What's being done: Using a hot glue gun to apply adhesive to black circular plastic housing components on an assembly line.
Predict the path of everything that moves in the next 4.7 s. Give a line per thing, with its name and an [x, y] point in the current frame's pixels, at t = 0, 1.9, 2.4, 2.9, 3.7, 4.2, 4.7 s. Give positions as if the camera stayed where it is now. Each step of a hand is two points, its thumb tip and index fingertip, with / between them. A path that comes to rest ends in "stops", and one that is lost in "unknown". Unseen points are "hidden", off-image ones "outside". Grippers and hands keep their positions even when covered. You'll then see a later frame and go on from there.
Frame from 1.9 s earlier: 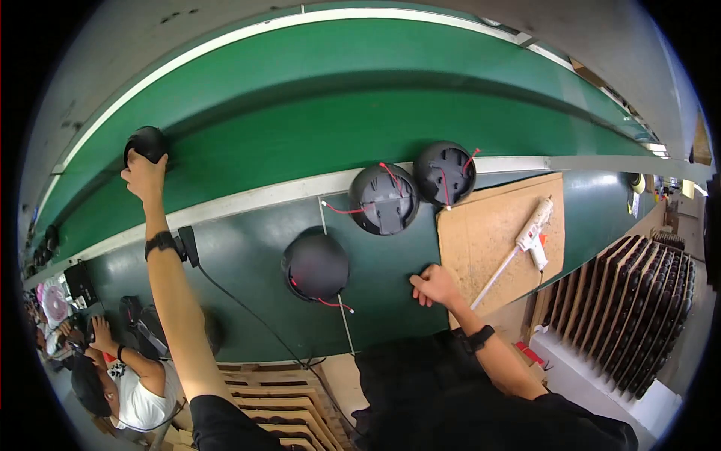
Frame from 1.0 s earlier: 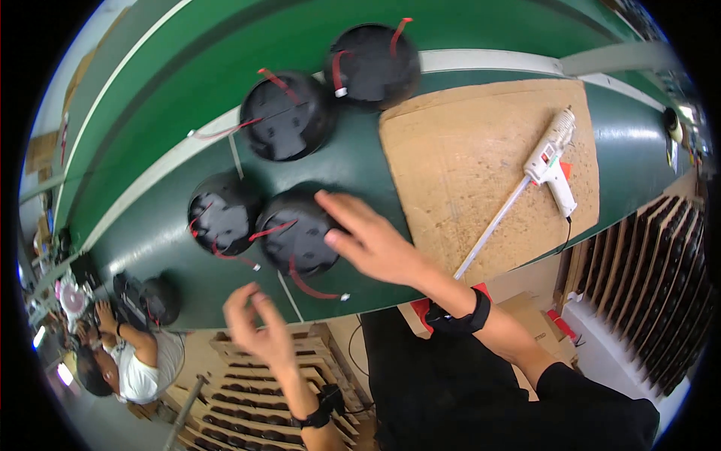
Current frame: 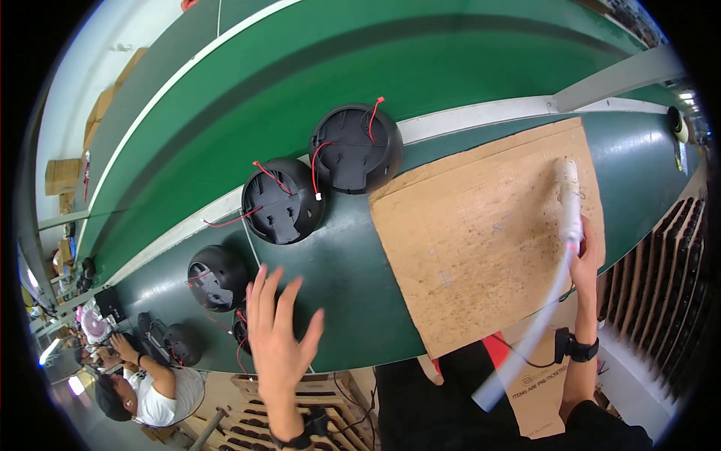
black round plastic housing with red wires: [356, 149] [356, 149] [356, 149] [356, 149] [356, 149] [356, 149] [379, 317]
white hot glue gun: [570, 205] [406, 384] [415, 383] [422, 381] [397, 396] [394, 398] [412, 395]
left hand: [315, 312]/[296, 277] [388, 305]/[379, 305] [361, 322]/[358, 319] [385, 382]/[392, 368] [331, 322]/[333, 316] [340, 371]/[332, 356] [377, 357]/[337, 314]
right hand: [568, 245]/[574, 213] [430, 406]/[438, 391] [437, 405]/[448, 390] [453, 403]/[451, 383] [435, 413]/[444, 401] [435, 417]/[437, 397] [461, 422]/[460, 403]

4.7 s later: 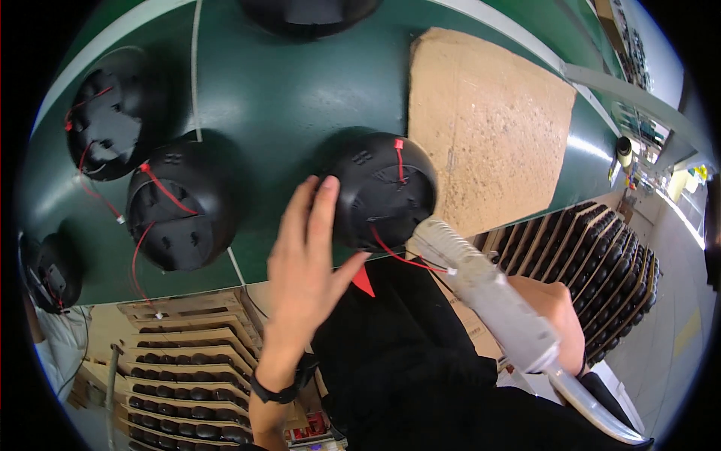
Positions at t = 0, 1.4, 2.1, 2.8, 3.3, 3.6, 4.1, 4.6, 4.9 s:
black round plastic housing with red wires: [180, 205] [180, 205] [180, 205] [180, 205] [180, 205] [180, 205] [180, 205] [257, 217] [252, 225]
white hot glue gun: [487, 293] [310, 322] [342, 328] [357, 319] [356, 321] [365, 322] [381, 316] [379, 303] [438, 307]
left hand: [356, 253]/[331, 177] [144, 218]/[154, 207] [242, 299]/[161, 195] [206, 212]/[198, 201] [189, 219]/[186, 203] [200, 256]/[195, 242] [202, 255]/[192, 216] [264, 278]/[199, 181] [271, 284]/[187, 208]
right hand: [495, 328]/[496, 305] [329, 345]/[327, 317] [352, 358]/[339, 319] [373, 350]/[374, 317] [370, 353]/[372, 324] [374, 354]/[377, 326] [378, 354]/[376, 322] [386, 363]/[399, 336] [434, 356]/[424, 338]

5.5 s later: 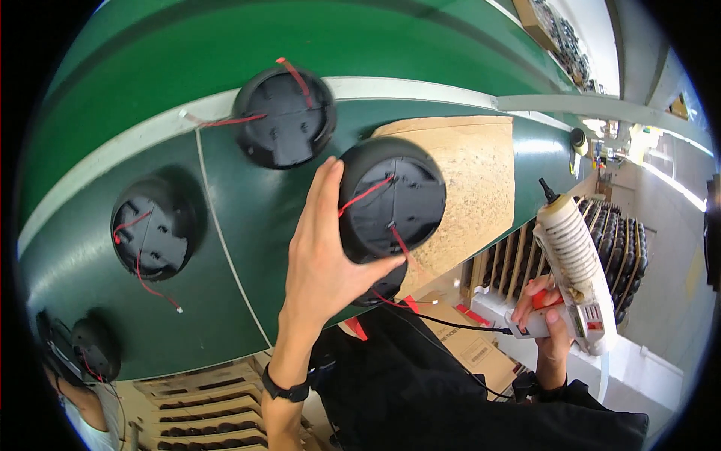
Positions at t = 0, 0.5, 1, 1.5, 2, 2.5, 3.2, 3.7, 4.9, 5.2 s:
black round plastic housing with red wires: [391, 201] [403, 179] stops
black round plastic housing with red wires: [285, 116] [285, 116] [268, 126] [296, 278] stops
white hot glue gun: [577, 273] [533, 284] [506, 310] [437, 344] [388, 350] [370, 350] [386, 348] [366, 366] [385, 357] [383, 354]
left hand: [392, 256]/[336, 160] [289, 204]/[250, 171] [289, 170]/[210, 118] [301, 367]/[274, 339] [272, 283]/[270, 266] [299, 250]/[295, 245] [258, 279]/[256, 255] [256, 273]/[241, 306] [213, 327]/[238, 341] [238, 326]/[249, 329]
right hand: [551, 315]/[539, 296] [523, 314]/[510, 292] [485, 331]/[482, 325] [428, 362]/[423, 342] [394, 369]/[392, 344] [384, 368]/[389, 346] [394, 367]/[396, 346] [385, 381]/[378, 359] [394, 378]/[391, 354] [400, 379]/[397, 357]

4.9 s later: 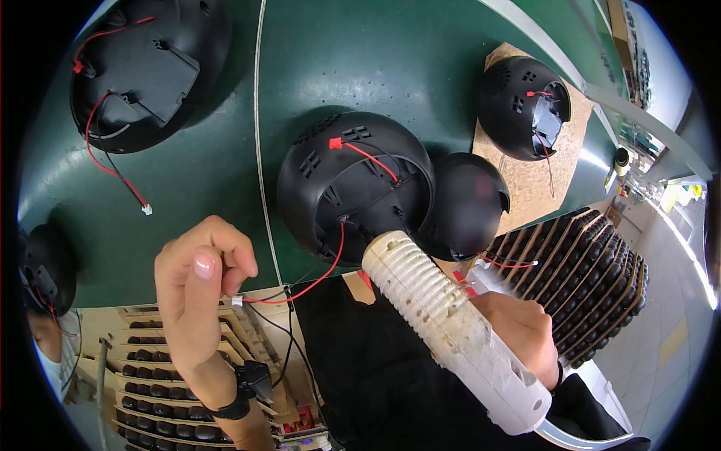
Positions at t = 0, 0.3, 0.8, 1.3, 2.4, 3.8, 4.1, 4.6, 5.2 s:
black round plastic housing with red wires: [356, 188] [356, 188] [372, 163] [444, 76] stops
white hot glue gun: [454, 330] [454, 329] [548, 284] [583, 257] [328, 351] [399, 346] [374, 370] [346, 371] [360, 372]
left hand: [201, 246]/[240, 274] [248, 248]/[262, 256] [349, 239]/[302, 124] unknown
right hand: [459, 360]/[466, 328] [470, 364]/[477, 334] [523, 330]/[518, 310] [539, 318]/[537, 274] [377, 366]/[378, 335] [417, 374]/[412, 328] [405, 393]/[402, 357] [379, 397]/[390, 363] [397, 386]/[391, 348]

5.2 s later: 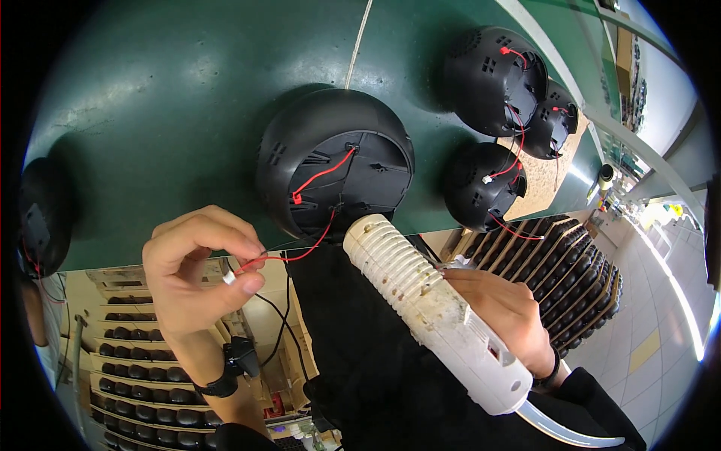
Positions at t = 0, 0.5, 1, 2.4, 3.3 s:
black round plastic housing with red wires: [336, 166] [344, 165] [343, 171] [377, 228] [222, 390]
black round plastic housing with red wires: [484, 187] [484, 187] [484, 187] [495, 194] [478, 149]
white hot glue gun: [436, 312] [447, 309] [565, 299] [568, 171] [568, 171]
left hand: [262, 283]/[253, 248] [335, 238]/[302, 125] [338, 227]/[287, 127] [394, 245]/[308, 235] [250, 379]/[204, 396]
right hand: [448, 334]/[449, 295] [458, 339]/[460, 291] [529, 313]/[525, 283] [459, 204]/[502, 148] [456, 151]/[519, 108]

